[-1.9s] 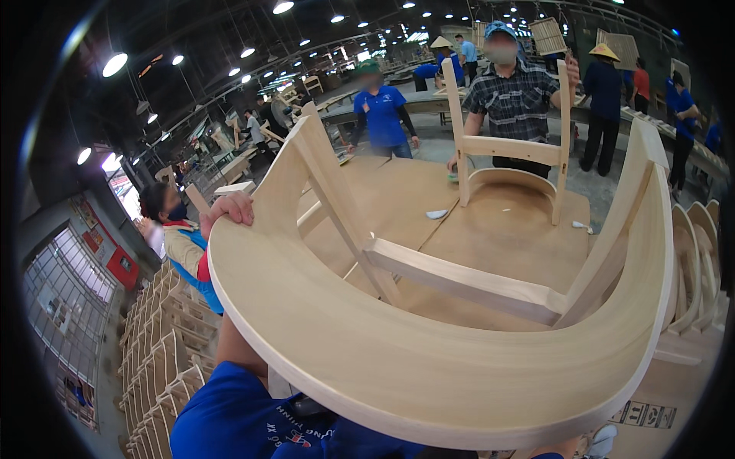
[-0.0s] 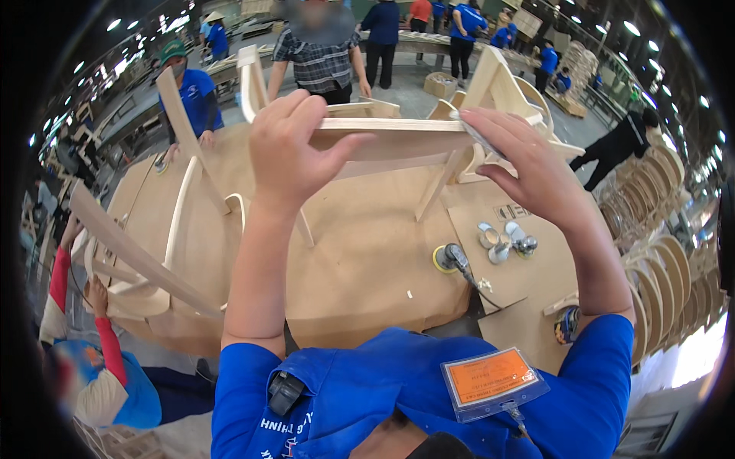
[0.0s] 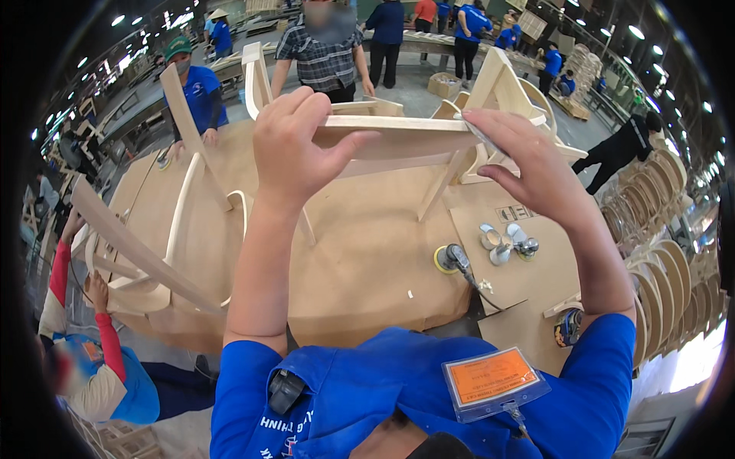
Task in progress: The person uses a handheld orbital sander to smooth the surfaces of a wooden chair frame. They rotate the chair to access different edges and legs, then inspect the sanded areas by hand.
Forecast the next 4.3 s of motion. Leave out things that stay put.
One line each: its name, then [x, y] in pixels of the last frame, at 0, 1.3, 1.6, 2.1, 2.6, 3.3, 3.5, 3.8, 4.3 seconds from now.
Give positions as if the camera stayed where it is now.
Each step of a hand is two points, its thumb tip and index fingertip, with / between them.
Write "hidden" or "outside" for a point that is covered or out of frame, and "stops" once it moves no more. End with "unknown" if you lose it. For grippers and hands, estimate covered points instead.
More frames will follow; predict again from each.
wooden chair frame with curved backrest: [387, 147] [397, 152] [398, 157] [409, 166] [408, 168] [427, 163] [426, 168] [422, 168] [426, 159]
small gray sandpaper pad: [481, 133] [376, 149] [444, 152] [519, 145] [456, 139] [541, 134] [523, 139] [517, 143] [531, 138]
left hand: [368, 134]/[314, 126] [369, 147]/[312, 135] [361, 151]/[315, 141] [364, 165]/[317, 148] [359, 164]/[310, 150] [359, 161]/[309, 149] [368, 182]/[311, 163] [365, 178]/[308, 161] [369, 170]/[313, 149]
right hand: [467, 163]/[448, 110] [415, 164]/[395, 121] [446, 173]/[431, 130] [512, 175]/[514, 128] [466, 180]/[458, 137] [538, 152]/[536, 118] [538, 167]/[536, 134] [521, 169]/[519, 133] [536, 153]/[532, 123]

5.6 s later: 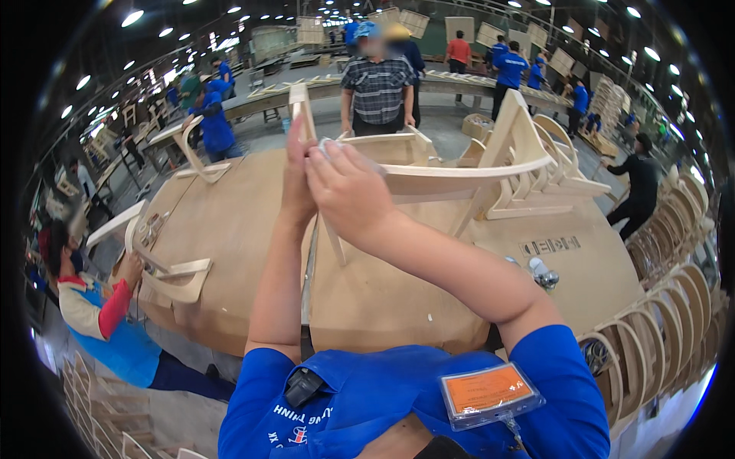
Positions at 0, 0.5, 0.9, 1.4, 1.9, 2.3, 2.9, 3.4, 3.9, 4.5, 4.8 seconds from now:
wooden chair frame with curved backrest: [413, 184] [432, 197] [433, 245] [418, 265] [425, 245] [431, 231] [411, 230] [304, 220] [274, 261] [284, 269] [315, 269]
small gray sandpaper pad: [330, 149] [512, 184] hidden hidden hidden hidden [542, 301] stops
left hand: [341, 161]/[299, 116] [358, 210]/[321, 145] [336, 254]/[321, 223] [329, 263]/[314, 238] [321, 251]/[310, 228] [340, 256]/[326, 233] [313, 306]/[314, 281] [288, 325]/[254, 329] [230, 425]/[218, 427] [239, 442]/[236, 448] [210, 455]/[219, 454]
right hand: [332, 189]/[319, 157] [518, 221]/[515, 192] [563, 260]/[563, 255] [553, 272]/[562, 271] [564, 234]/[560, 230] [565, 200]/[550, 180] [541, 211]/[533, 182] [404, 246]/[390, 208] [380, 189]/[352, 200] [362, 183]/[349, 186] [396, 165]/[379, 167]

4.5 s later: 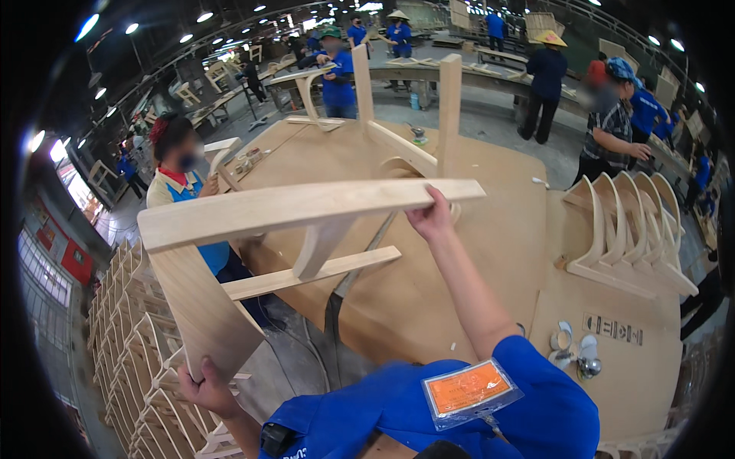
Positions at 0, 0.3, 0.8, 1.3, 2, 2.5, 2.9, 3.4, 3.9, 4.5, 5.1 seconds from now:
wooden chair frame with curved backrest: [304, 247] [320, 260] [424, 249] [457, 253] [449, 251] [456, 250] [460, 252] [451, 249] [453, 248] [451, 250] [429, 249]
orbital sander with yellow pad: [511, 334] [511, 334] [511, 334] [511, 334] [511, 334] [511, 334] [501, 335] [456, 319] [366, 297] [351, 299] [486, 336]
left hand: [199, 357]/[198, 361] [177, 355]/[187, 358] [306, 298]/[312, 299] [341, 262]/[342, 263] [380, 124]/[366, 111] [375, 129]/[361, 114] [384, 129]/[369, 115] [364, 141]/[354, 125] [389, 163]/[366, 137] [392, 177]/[378, 175] [382, 158]/[365, 129]
right hand: [429, 187]/[418, 184] [455, 181]/[441, 177] [502, 156]/[513, 142] [493, 168]/[507, 158] [484, 332]/[484, 321] [511, 338]/[532, 319] [499, 340]/[509, 318] [456, 327]/[459, 303] [371, 308]/[363, 280] [357, 307]/[349, 279] [486, 341]/[494, 316]

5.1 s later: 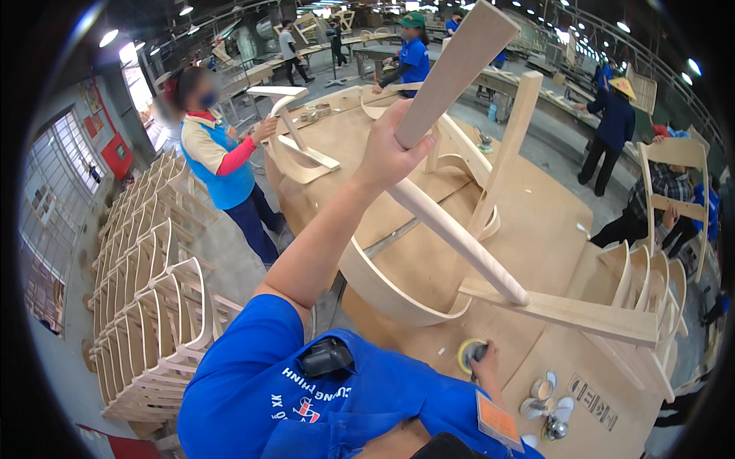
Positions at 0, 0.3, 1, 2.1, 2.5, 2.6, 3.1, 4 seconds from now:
wooden chair frame with curved backrest: [448, 241] [440, 233] [409, 234] [345, 150] [344, 147] [346, 147] stops
wooden chair frame with drilled legs: [469, 155] [469, 155] [469, 155] [469, 155] [471, 153] [468, 151] [452, 150] [477, 169]
orbital sander with yellow pad: [473, 356] [503, 365] [500, 352] stops
left hand: [432, 140]/[425, 108] [421, 131]/[412, 101] [331, 136]/[325, 129] [290, 126]/[273, 126] [292, 113]/[275, 116] [293, 115]/[275, 116] [340, 133]/[331, 116] [439, 86]/[427, 59]
right hand: [471, 360]/[489, 340] [502, 365]/[521, 351] [499, 276]/[518, 269] [533, 103]/[556, 94] [546, 118]/[567, 119] [538, 118]/[559, 119] [525, 128]/[549, 130] [538, 225]/[556, 223]

